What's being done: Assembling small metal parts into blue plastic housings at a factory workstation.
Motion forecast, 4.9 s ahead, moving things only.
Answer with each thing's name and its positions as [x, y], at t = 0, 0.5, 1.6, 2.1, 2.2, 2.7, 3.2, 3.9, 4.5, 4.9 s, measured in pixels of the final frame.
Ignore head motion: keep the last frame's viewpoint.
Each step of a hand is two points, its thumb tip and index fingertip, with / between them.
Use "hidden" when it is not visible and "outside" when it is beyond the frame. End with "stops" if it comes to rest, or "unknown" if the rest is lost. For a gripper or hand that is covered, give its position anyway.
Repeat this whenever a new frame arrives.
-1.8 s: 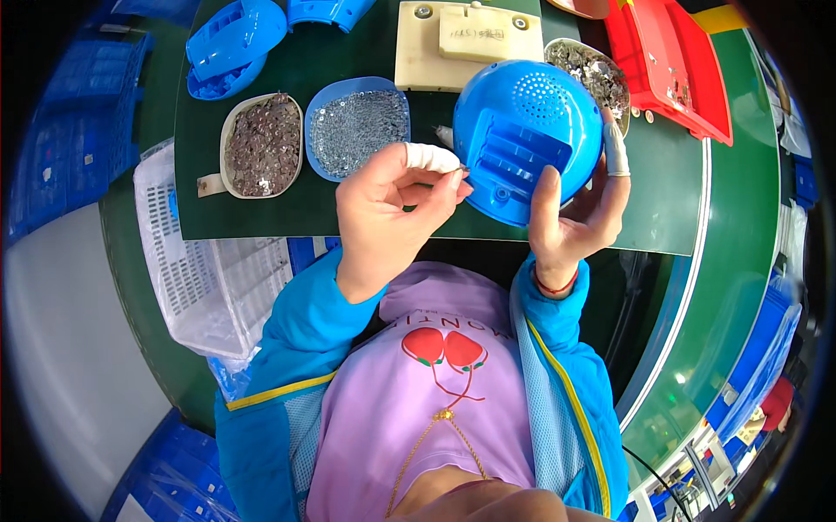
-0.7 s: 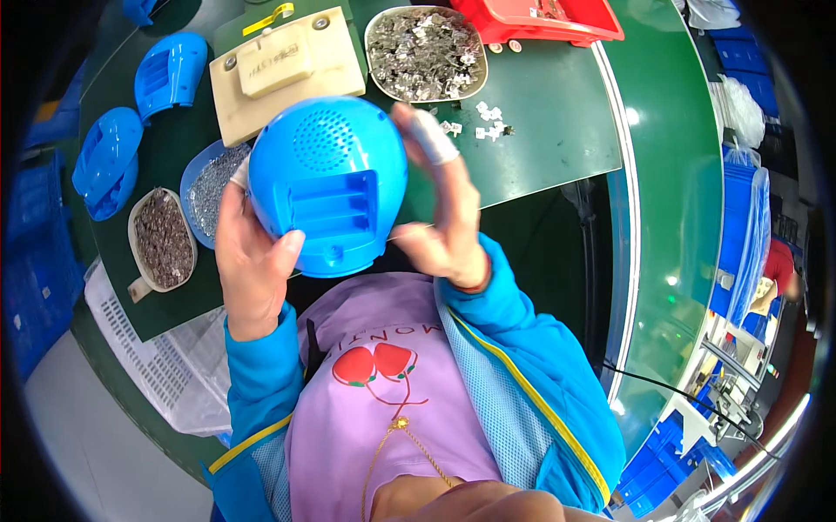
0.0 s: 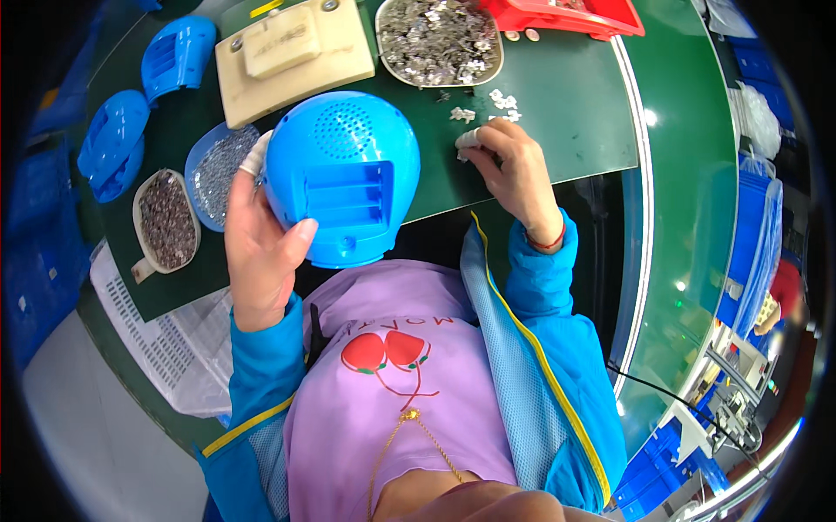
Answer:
blue plastic housing: [342, 177] [335, 173] [324, 187] [110, 27] [114, 26] [135, 49] [108, 82] hidden hidden hidden
blue plastic housing: [178, 56] [178, 56] [178, 56] [178, 56] [178, 56] [178, 56] [181, 13] [296, 224] [304, 213] [292, 212]
left hand: [315, 216]/[266, 136] [324, 220]/[260, 152] [350, 234]/[262, 164] [93, 49]/[98, 43] unknown
right hand: [471, 153]/[469, 139] [466, 147]/[468, 138] [394, 263]/[391, 174] [435, 158]/[425, 112] [430, 156]/[420, 117] [429, 159]/[415, 122] [430, 159]/[420, 119] [336, 193]/[325, 165] [353, 180]/[343, 151] [345, 192]/[340, 154]

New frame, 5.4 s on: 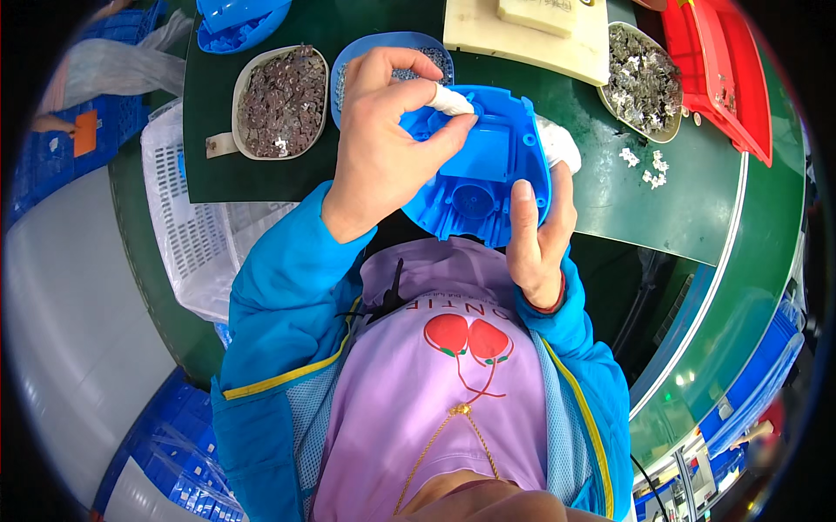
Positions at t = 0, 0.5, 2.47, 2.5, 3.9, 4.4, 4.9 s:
blue plastic housing: [475, 166] [474, 166] outside outside [564, 150] [515, 138] [510, 141]
left hand: [458, 121]/[459, 107] [469, 118]/[468, 86] unknown

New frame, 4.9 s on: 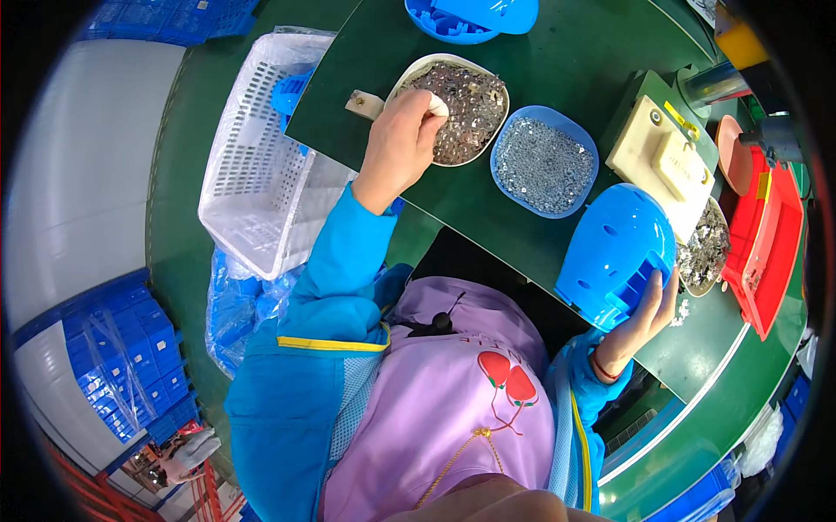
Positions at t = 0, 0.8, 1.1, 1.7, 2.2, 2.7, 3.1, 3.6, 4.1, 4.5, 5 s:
blue plastic housing: [617, 256] [613, 259] [608, 256] [607, 257] [607, 255] [606, 257] [629, 266] [676, 283] [689, 287] [693, 292] [592, 269]
left hand: [442, 119]/[439, 110] [441, 133]/[445, 121] [464, 152]/[468, 134] [458, 134]/[461, 123] [457, 125]/[462, 114] [454, 116]/[460, 110] [547, 193]/[559, 176] [600, 277]/[612, 267] [595, 263]/[596, 257] [599, 264]/[596, 261] [563, 281]/[571, 203]
right hand: [662, 277]/[669, 256] [657, 274]/[662, 249] [651, 270]/[659, 245] [649, 270]/[658, 245] [650, 269]/[658, 242] [644, 271]/[657, 245] [649, 281]/[673, 257] [663, 285]/[704, 285] [649, 291]/[708, 304] [653, 290]/[712, 306] [644, 306]/[675, 296]

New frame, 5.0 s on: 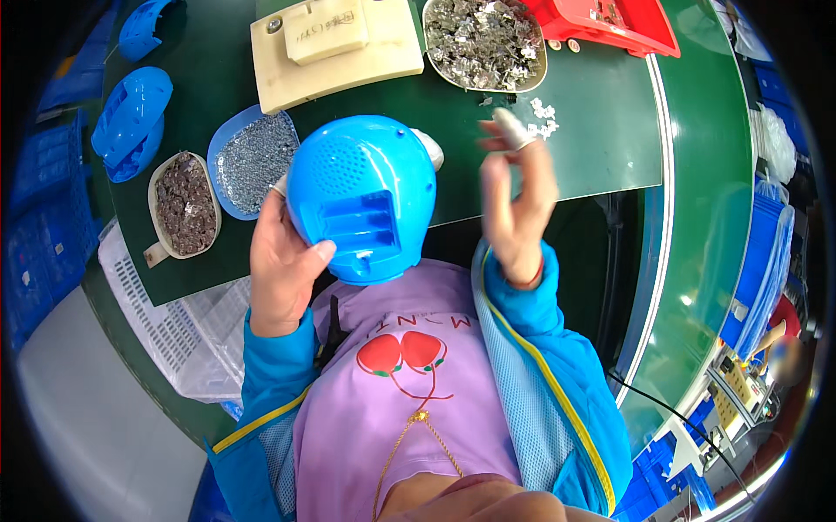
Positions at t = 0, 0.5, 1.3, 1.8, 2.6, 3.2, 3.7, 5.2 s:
blue plastic housing: [362, 198] [369, 184] [362, 185] [354, 182] [357, 186] [323, 185] [316, 171] [332, 181]
left hand: [331, 245]/[301, 167] [355, 228]/[307, 153] [350, 224]/[302, 151] [384, 236]/[288, 162] [388, 238]/[290, 163] [341, 223]/[264, 165] [363, 219]/[253, 170] [356, 230]/[257, 163]
right hand: [473, 161]/[498, 117] [484, 105]/[496, 103] [466, 134]/[468, 124] [443, 172]/[448, 159] [425, 183]/[432, 161] [393, 169]/[395, 146] [395, 159]/[399, 144] [480, 145]/[482, 133]

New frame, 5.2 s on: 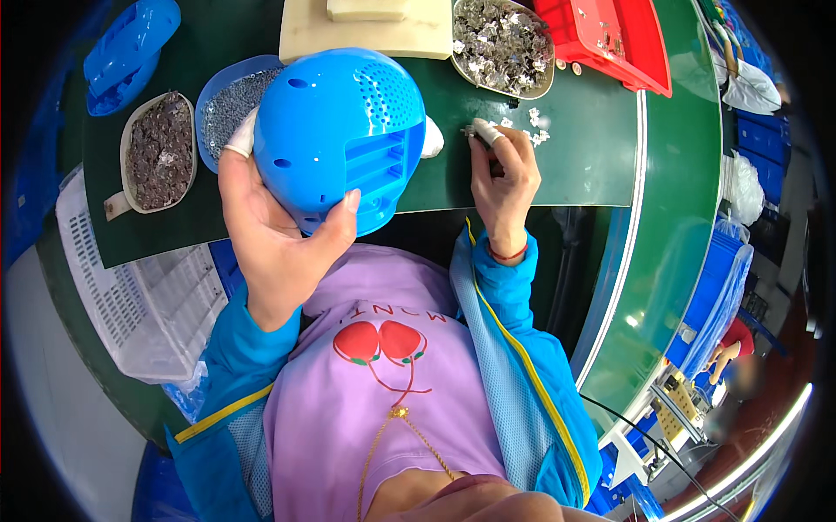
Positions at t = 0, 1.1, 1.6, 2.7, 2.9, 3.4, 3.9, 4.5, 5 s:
blue plastic housing: [340, 141] [310, 139] [309, 138] [324, 149] [324, 159] [304, 123] hidden hidden hidden
left hand: [352, 197]/[264, 106] [337, 179]/[260, 109] [332, 180]/[254, 109] [382, 202]/[281, 111] [370, 208]/[279, 113] [293, 166]/[264, 93] unknown
right hand: [473, 141]/[478, 130] [471, 119]/[472, 105] [456, 124]/[466, 120] [422, 147]/[444, 132] [400, 188]/[436, 149] [392, 124]/[445, 60] [377, 152]/[403, 85] [440, 176]/[460, 149] [437, 163]/[456, 134]

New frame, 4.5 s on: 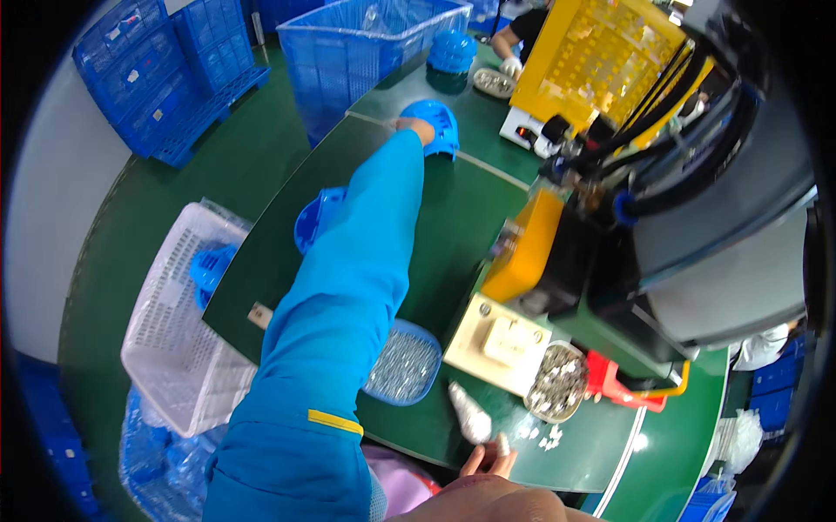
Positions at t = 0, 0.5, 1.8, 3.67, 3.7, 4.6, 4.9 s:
blue plastic housing: [430, 127] [481, 129] hidden hidden hidden hidden hidden
blue plastic housing: [330, 209] [330, 209] [403, 360] [417, 436] [417, 436] [416, 413] [415, 408]
left hand: [429, 131]/[413, 131] [407, 196]/[457, 140] [416, 349]/[437, 344] [419, 321]/[423, 309] [418, 321]/[422, 309] [436, 399]/[441, 391] [437, 397]/[439, 387]
right hand: [480, 448]/[501, 437] [483, 440]/[504, 428] [434, 436]/[490, 391] [457, 446]/[457, 423] [458, 446]/[457, 423] [459, 440]/[465, 420] [454, 443]/[472, 423]

